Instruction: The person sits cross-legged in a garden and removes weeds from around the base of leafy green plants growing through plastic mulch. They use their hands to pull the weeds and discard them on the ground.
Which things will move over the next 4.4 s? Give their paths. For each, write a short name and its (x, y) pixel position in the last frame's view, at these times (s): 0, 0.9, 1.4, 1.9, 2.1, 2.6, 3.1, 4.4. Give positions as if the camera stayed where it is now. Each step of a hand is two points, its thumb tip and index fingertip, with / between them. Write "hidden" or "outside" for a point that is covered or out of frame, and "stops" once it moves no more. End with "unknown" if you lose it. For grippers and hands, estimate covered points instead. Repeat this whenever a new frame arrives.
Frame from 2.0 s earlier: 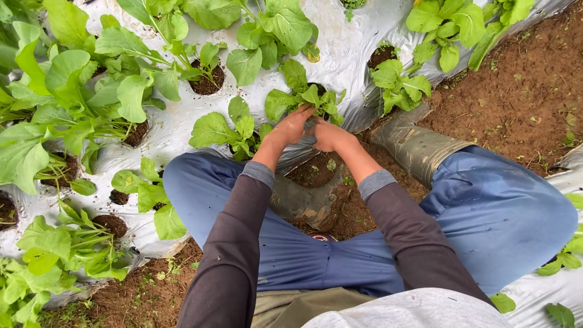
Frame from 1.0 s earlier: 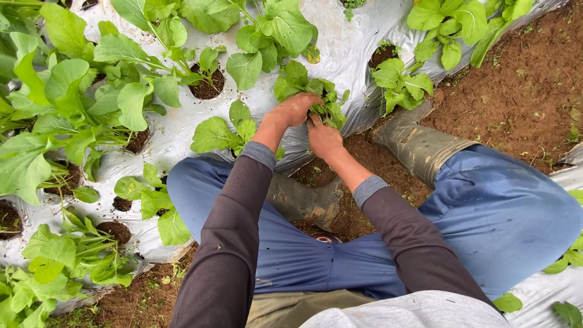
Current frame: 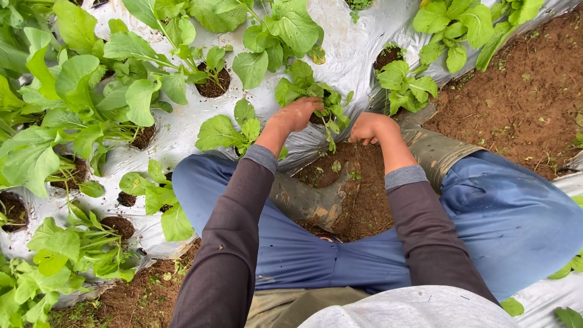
small narrow green leaf: (331, 143) (331, 143) (331, 143) (331, 143) (331, 143) (331, 143) (331, 143) (309, 146)
left hand: (304, 118)/(321, 108) (324, 149)/(325, 148) (311, 131)/(327, 119) (306, 128)/(313, 129) (304, 127)/(322, 121) (302, 128)/(322, 115) (301, 129)/(321, 113) (303, 133)/(323, 109)
right hand: (351, 141)/(353, 140) (348, 126)/(347, 128) (328, 147)/(325, 142) (332, 138)/(331, 136) (333, 134)/(336, 132) (333, 133)/(336, 134) (334, 136)/(338, 140) (321, 122)/(319, 125)

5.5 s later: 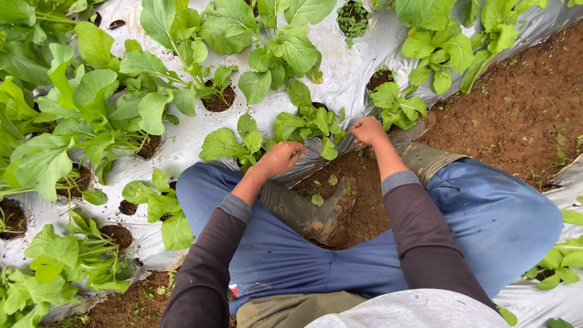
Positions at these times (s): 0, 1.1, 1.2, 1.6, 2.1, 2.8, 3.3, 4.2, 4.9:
left hand: (295, 153)/(304, 153) (280, 81)/(285, 64) (276, 78)/(284, 55) (274, 83)/(281, 60) stops
right hand: (353, 131)/(355, 131) (333, 89)/(333, 86) (326, 85)/(326, 82) (304, 64)/(301, 61) (297, 64)/(295, 61) (301, 59)/(296, 59) (301, 62)/(301, 52) (301, 63)/(301, 54) (306, 48)/(306, 44)

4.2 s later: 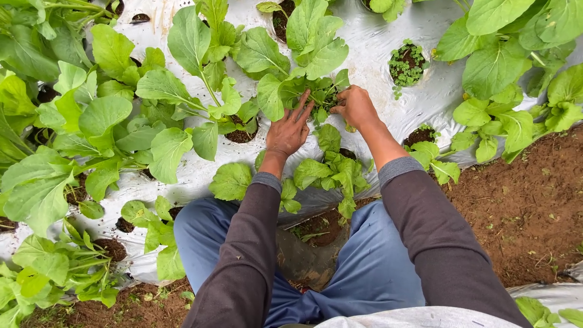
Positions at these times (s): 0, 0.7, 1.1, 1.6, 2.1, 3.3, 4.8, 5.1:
clump of small-leaved green weeds: (325, 97) (324, 96) (321, 96) (327, 94) (322, 96) (322, 97) (347, 102) (377, 133)
right hand: (335, 111)/(337, 101) (345, 95)/(345, 90) (332, 102)/(333, 93) (345, 96)/(344, 90) (331, 97)/(334, 89) (336, 97)/(334, 92) (347, 112)/(350, 102) (376, 149)/(379, 143)

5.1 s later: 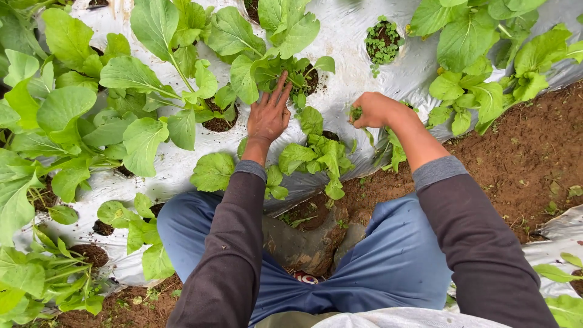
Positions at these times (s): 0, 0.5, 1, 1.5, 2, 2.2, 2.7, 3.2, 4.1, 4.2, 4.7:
left hand: (281, 105)/(290, 82) (279, 108)/(288, 85) (277, 110)/(288, 87) (274, 109)/(286, 84) (277, 109)/(287, 87) (278, 108)/(284, 96) (279, 108)/(284, 99) (278, 107)/(283, 98) (278, 105)/(281, 99) stops
right hand: (355, 129)/(358, 123) (330, 112)/(323, 109) (305, 99)/(302, 94) (292, 99)/(299, 92) (306, 95)/(307, 88) (306, 92)/(303, 89) (293, 95)/(291, 94) (303, 89)/(302, 88) (299, 92)/(297, 88) (310, 88)/(307, 82) (301, 100)/(308, 90)

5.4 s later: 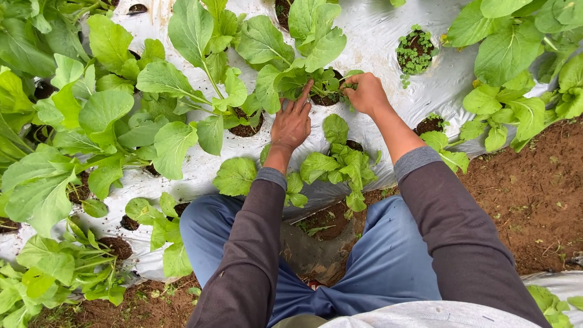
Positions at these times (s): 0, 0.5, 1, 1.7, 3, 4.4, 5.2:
right hand: (347, 92)/(347, 85) (355, 76)/(352, 72) (334, 103)/(331, 94) (340, 96)/(336, 96) (346, 96)/(347, 91) (391, 157)/(394, 148) (352, 102)/(352, 96)

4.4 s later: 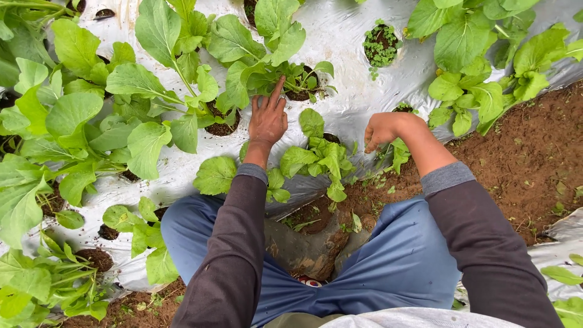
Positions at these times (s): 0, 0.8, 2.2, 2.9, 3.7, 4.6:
right hand: (366, 148)/(368, 140) (326, 98)/(326, 93) (350, 117)/(346, 115) (319, 104)/(308, 99) (328, 86)/(323, 83) (325, 80)/(321, 77)

